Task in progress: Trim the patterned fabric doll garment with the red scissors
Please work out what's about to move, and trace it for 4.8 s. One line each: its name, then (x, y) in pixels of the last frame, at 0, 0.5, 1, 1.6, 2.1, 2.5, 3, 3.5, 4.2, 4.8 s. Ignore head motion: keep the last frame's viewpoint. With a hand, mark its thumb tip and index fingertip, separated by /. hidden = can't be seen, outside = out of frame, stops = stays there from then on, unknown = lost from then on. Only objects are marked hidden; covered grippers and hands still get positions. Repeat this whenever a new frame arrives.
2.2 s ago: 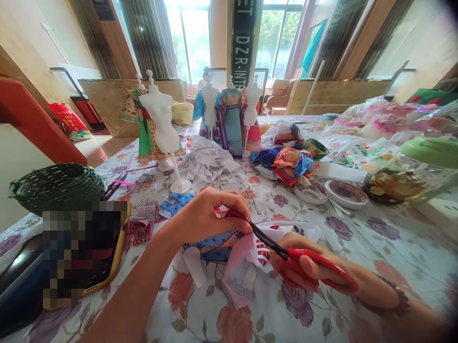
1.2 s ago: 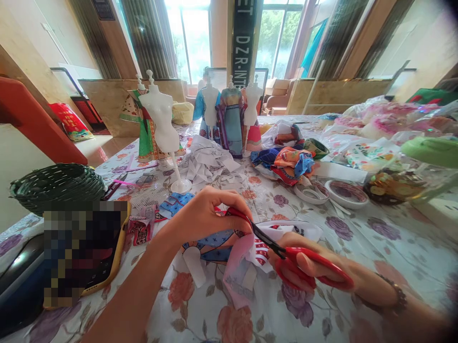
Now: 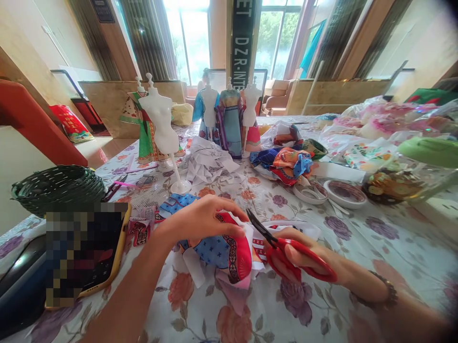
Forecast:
red-handled scissors: (282, 248) (271, 232) (269, 221) (298, 196) (298, 196) (287, 230) (288, 235) (285, 235) (289, 233) (295, 248)
patterned fabric doll garment: (230, 250) (226, 248) (227, 228) (226, 228) (232, 236) (234, 214) (232, 217) (234, 222) (239, 246) (238, 251)
left hand: (244, 231)/(246, 226) (230, 218)/(231, 222) (227, 185)/(227, 187) (223, 198)/(231, 192) (256, 221)/(248, 222) (247, 224)/(246, 232) (246, 217)/(251, 222) (254, 221)/(257, 231) (263, 216)/(257, 216) (264, 237)/(261, 228)
right hand: (281, 249)/(294, 277) (255, 250)/(257, 243) (270, 227)/(269, 223) (294, 195)/(299, 195) (282, 194)/(286, 209) (274, 222)/(296, 261) (278, 228)/(301, 262) (277, 216)/(297, 260) (288, 227)/(303, 259) (286, 247)/(320, 281)

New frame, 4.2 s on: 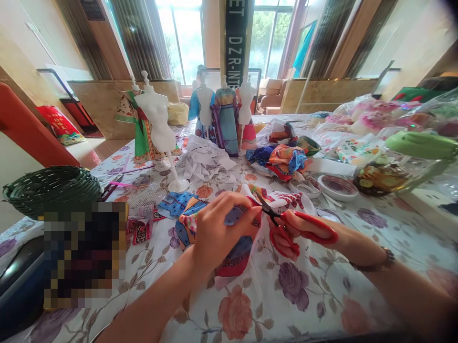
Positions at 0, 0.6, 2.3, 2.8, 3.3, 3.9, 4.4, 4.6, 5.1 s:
red-handled scissors: (285, 223) (291, 237) (290, 243) (289, 244) (289, 247) (288, 247) (290, 251) (289, 252) (283, 247)
patterned fabric doll garment: (238, 238) (237, 243) (233, 244) (232, 244) (232, 245) stops
left hand: (260, 208)/(254, 209) (262, 228)/(258, 220) (257, 235)/(252, 229) (255, 234)/(252, 228) (251, 240)/(253, 233) (251, 241)/(252, 234) (255, 249)/(257, 240) (255, 249)/(257, 241) (258, 246)/(262, 208)
right hand: (283, 217)/(299, 247) (283, 235)/(314, 266) (284, 242)/(302, 262) (283, 250)/(309, 268) (285, 249)/(300, 265) (277, 250)/(308, 267) (277, 250)/(310, 276) (279, 258)/(310, 277) (269, 251)/(300, 265)

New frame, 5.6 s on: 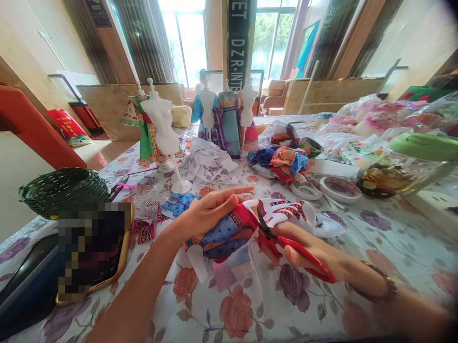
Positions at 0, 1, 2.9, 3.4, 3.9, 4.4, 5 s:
patterned fabric doll garment: (233, 233) (244, 226) (240, 244) (238, 244) (234, 244) stops
left hand: (246, 197)/(255, 190) (249, 186)/(269, 176) (264, 241)/(259, 235) (266, 240)/(257, 235) (264, 239)/(256, 231) (264, 238)/(255, 229) (253, 246)/(257, 221)
right hand: (274, 248)/(279, 265) (271, 244)/(281, 250) unknown

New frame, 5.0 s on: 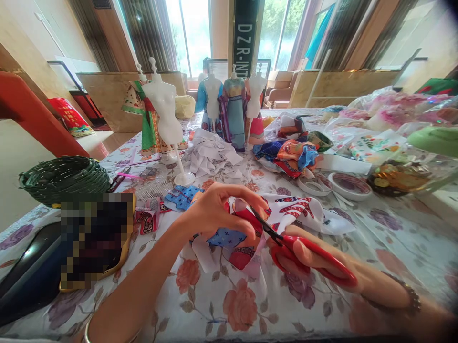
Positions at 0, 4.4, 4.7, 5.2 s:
red-handled scissors: (289, 245) hidden (342, 257) (302, 237)
patterned fabric doll garment: (238, 240) (265, 206) (277, 221) (258, 234)
left hand: (262, 241)/(265, 216) (257, 142)/(276, 130) (272, 146)/(318, 139) (270, 166)/(278, 153)

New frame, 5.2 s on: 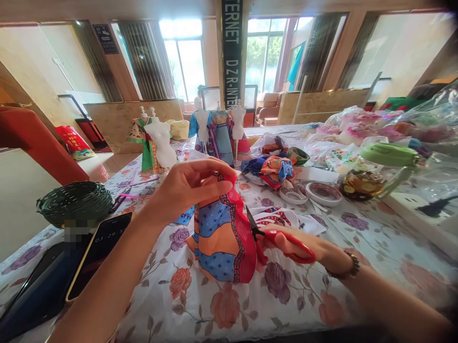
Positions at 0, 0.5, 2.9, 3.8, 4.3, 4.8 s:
red-handled scissors: (269, 238) (263, 238) (252, 259) (260, 251) (277, 246) hidden
patterned fabric doll garment: (223, 233) (230, 240) (225, 264) (227, 267) (223, 236) (210, 223)
left hand: (232, 186)/(235, 178) (252, 220)/(233, 178) (229, 221)/(227, 214) (225, 219)/(232, 214) (204, 195)/(206, 199) (181, 189)/(179, 193)
right hand: (264, 232)/(258, 258) (250, 240)/(241, 252) (247, 254)/(256, 293) (250, 243)/(263, 284) (273, 242)/(289, 274) unknown

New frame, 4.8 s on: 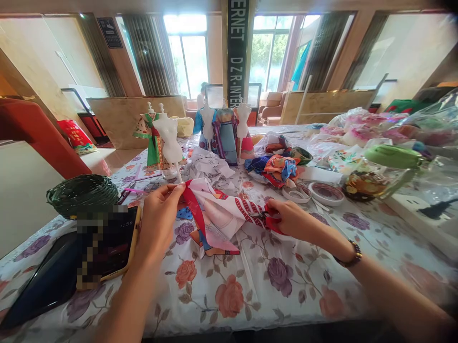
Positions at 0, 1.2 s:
patterned fabric doll garment: (216, 217) (241, 252)
left hand: (188, 183)/(187, 187) (240, 196)/(234, 205)

